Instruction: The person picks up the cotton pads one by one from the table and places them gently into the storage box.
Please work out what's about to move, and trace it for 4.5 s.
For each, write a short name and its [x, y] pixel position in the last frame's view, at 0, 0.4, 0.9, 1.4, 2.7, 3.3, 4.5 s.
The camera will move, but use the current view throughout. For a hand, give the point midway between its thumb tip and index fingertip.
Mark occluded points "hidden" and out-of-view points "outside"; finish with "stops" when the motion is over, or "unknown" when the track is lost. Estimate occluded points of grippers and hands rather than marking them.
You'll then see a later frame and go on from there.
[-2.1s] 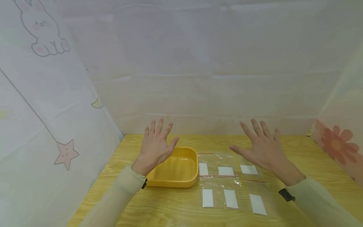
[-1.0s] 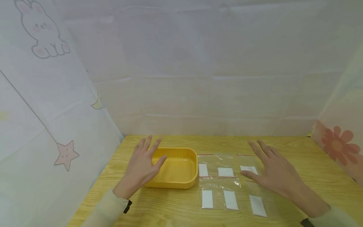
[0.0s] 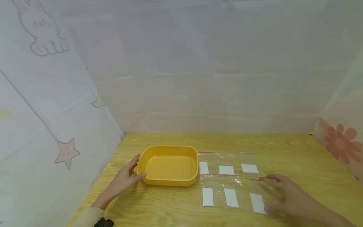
cotton pad in clear zip bag: [259, 197] [259, 197] [258, 195] [258, 195] [259, 198] [243, 175] [168, 157]
right hand: [267, 194] [266, 201] [264, 198] [267, 200] [269, 198] [252, 169] [172, 154]

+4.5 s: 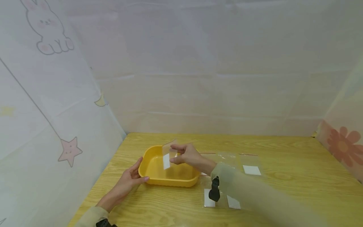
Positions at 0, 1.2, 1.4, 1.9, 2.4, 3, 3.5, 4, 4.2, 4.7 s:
cotton pad in clear zip bag: [170, 157] [171, 168] stops
right hand: [174, 154] [187, 157] [207, 159] [254, 167] [259, 169] [257, 170] [257, 170] [257, 170] [258, 171] [257, 167]

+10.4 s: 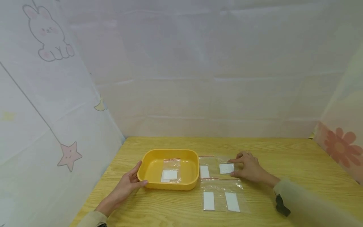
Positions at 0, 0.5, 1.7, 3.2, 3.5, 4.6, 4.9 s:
cotton pad in clear zip bag: [226, 165] [228, 166] [224, 159] [177, 156] [173, 161] [169, 171] [170, 171]
right hand: [233, 169] [234, 169] [231, 154] [183, 153] [177, 159] [174, 170] [182, 166]

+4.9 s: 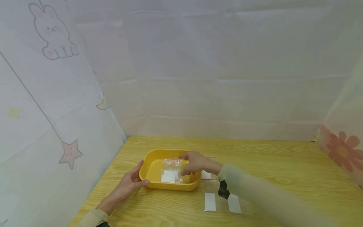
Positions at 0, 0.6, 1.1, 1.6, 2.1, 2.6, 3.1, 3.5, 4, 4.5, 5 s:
cotton pad in clear zip bag: [235, 203] [235, 203] [235, 198] [232, 190] [232, 188] [232, 188] [232, 189] [232, 186] [233, 185] [226, 175] [203, 159]
right hand: [183, 167] [222, 177] [237, 200] [237, 192] [239, 191] [240, 192] [240, 193] [240, 189] [239, 182] [232, 172] [208, 157]

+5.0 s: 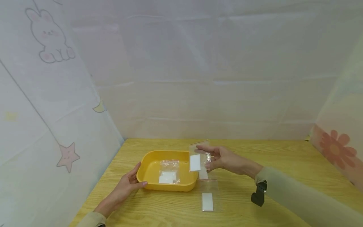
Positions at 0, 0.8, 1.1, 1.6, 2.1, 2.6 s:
cotton pad in clear zip bag: [199, 159] [173, 163] [169, 168] [168, 171] stops
right hand: [205, 157] [176, 159] [172, 164] [170, 168] [172, 168] [191, 158]

